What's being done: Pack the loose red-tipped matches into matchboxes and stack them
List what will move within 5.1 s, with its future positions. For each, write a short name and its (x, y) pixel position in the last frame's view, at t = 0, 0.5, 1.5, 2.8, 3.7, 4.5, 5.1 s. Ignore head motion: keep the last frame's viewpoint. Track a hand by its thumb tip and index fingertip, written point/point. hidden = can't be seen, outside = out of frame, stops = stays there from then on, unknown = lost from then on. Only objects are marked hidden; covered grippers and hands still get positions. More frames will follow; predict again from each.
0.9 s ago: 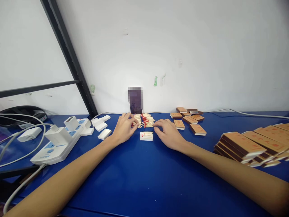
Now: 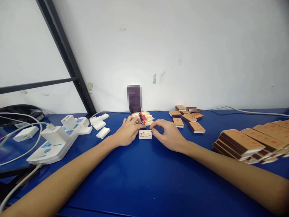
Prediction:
red-tipped match: hidden hidden hidden (140, 125) (142, 125) (146, 132) hidden
left hand: (140, 128)/(147, 128) (138, 128)/(144, 127) (132, 123)/(133, 121) (139, 125)/(139, 124) (138, 126)/(136, 127) (142, 132)/(142, 133) (131, 127)/(130, 128)
right hand: (153, 129)/(151, 130) (154, 133)/(150, 133) (155, 132)/(151, 133) (154, 128)/(149, 124) (154, 129)/(149, 126) (154, 128)/(149, 125) (150, 137)/(144, 130)

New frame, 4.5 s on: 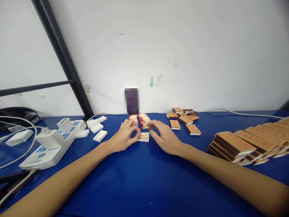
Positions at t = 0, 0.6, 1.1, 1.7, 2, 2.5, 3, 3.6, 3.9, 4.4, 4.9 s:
red-tipped match: hidden hidden hidden (135, 128) (138, 129) (144, 137) hidden hidden hidden hidden hidden
red-tipped match: hidden hidden hidden hidden hidden hidden hidden hidden (134, 130) (144, 136) hidden
left hand: (140, 135)/(140, 136) (129, 129)/(127, 131) (139, 135)/(138, 137) (133, 129)/(131, 129) (133, 128)/(132, 129) (141, 138)/(140, 136) (142, 143)/(142, 141) (142, 144)/(145, 135) (131, 131)/(130, 131) (141, 132)/(140, 135) (132, 129)/(132, 130)
right hand: (151, 130)/(146, 128) (148, 140)/(142, 133) (151, 135)/(144, 122) (150, 130)/(146, 131) (149, 131)/(146, 133) (149, 129)/(146, 135) (150, 128)/(150, 137) (150, 128)/(149, 136) (149, 129)/(147, 136) (154, 132)/(148, 133) (150, 132)/(150, 134)

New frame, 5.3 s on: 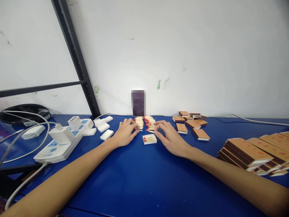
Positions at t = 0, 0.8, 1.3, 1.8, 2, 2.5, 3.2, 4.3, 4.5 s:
red-tipped match: (140, 130) (151, 132) hidden hidden hidden hidden hidden hidden hidden
left hand: (139, 130)/(139, 131) (148, 133)/(148, 133) (150, 148)/(146, 138) (148, 144)/(145, 139) (149, 144)/(147, 141) (149, 143)/(150, 138) (152, 146)/(148, 141) (148, 141)/(148, 141) (147, 146)/(146, 143)
right hand: (156, 130)/(155, 134) (157, 131)/(156, 134) (158, 129)/(157, 132) (154, 134)/(153, 136) (153, 137)/(152, 138) (154, 136)/(152, 139) (153, 139)/(149, 139) (152, 139)/(152, 144) (154, 134)/(153, 139)

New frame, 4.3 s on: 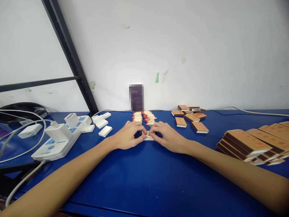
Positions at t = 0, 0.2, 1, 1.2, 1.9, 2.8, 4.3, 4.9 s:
red-tipped match: hidden hidden hidden hidden hidden (137, 126) (145, 126) (146, 128)
left hand: (146, 136)/(147, 136) (145, 140)/(145, 138) (134, 124)/(134, 123) (133, 125)/(133, 126) (135, 125)/(133, 127) (137, 126)/(138, 126) (145, 127)/(146, 130) (145, 128)/(150, 130)
right hand: (150, 134)/(150, 138) (153, 129)/(151, 134) (158, 128)/(154, 129) (159, 127)/(156, 127) (158, 126)/(155, 126) (158, 127)/(150, 127) (155, 126)/(151, 127) (153, 131)/(150, 133)

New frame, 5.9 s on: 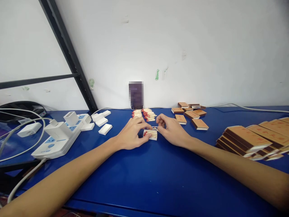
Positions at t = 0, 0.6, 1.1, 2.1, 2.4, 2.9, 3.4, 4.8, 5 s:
red-tipped match: (154, 128) (155, 129) (155, 127) (152, 128) (153, 128) (152, 128) (149, 132) hidden hidden
red-tipped match: hidden hidden hidden (145, 126) (150, 131) hidden hidden hidden hidden
left hand: (151, 135)/(152, 130) (152, 139)/(156, 133) (151, 139)/(157, 132) (142, 124)/(140, 128) (148, 130)/(146, 133) (139, 125)/(139, 126) (140, 125)/(138, 128) (137, 125)/(137, 125) (138, 124)/(137, 126)
right hand: (160, 127)/(158, 125) (159, 131)/(157, 128) (160, 127)/(157, 123) (159, 126)/(155, 127) (159, 124)/(155, 125) (157, 126)/(154, 127) (152, 134)/(146, 133) (157, 126)/(153, 126) (157, 125)/(154, 126)

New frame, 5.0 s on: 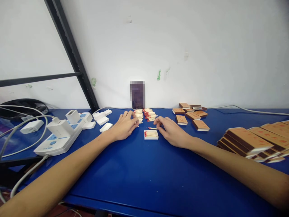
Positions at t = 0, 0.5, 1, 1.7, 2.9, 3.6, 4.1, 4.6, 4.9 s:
left hand: (138, 124)/(137, 125) (142, 121)/(142, 123) (135, 123)/(132, 123) (135, 122)/(134, 123) (148, 131)/(148, 133) (146, 130)/(141, 135) (147, 129)/(145, 131) (148, 138)/(149, 132) (148, 137)/(149, 131)
right hand: (158, 125)/(154, 126) (158, 127)/(155, 127) (159, 127)/(156, 127) (158, 128)/(156, 127) (157, 125)/(156, 127) (153, 130)/(149, 128) (155, 136)/(153, 134) stops

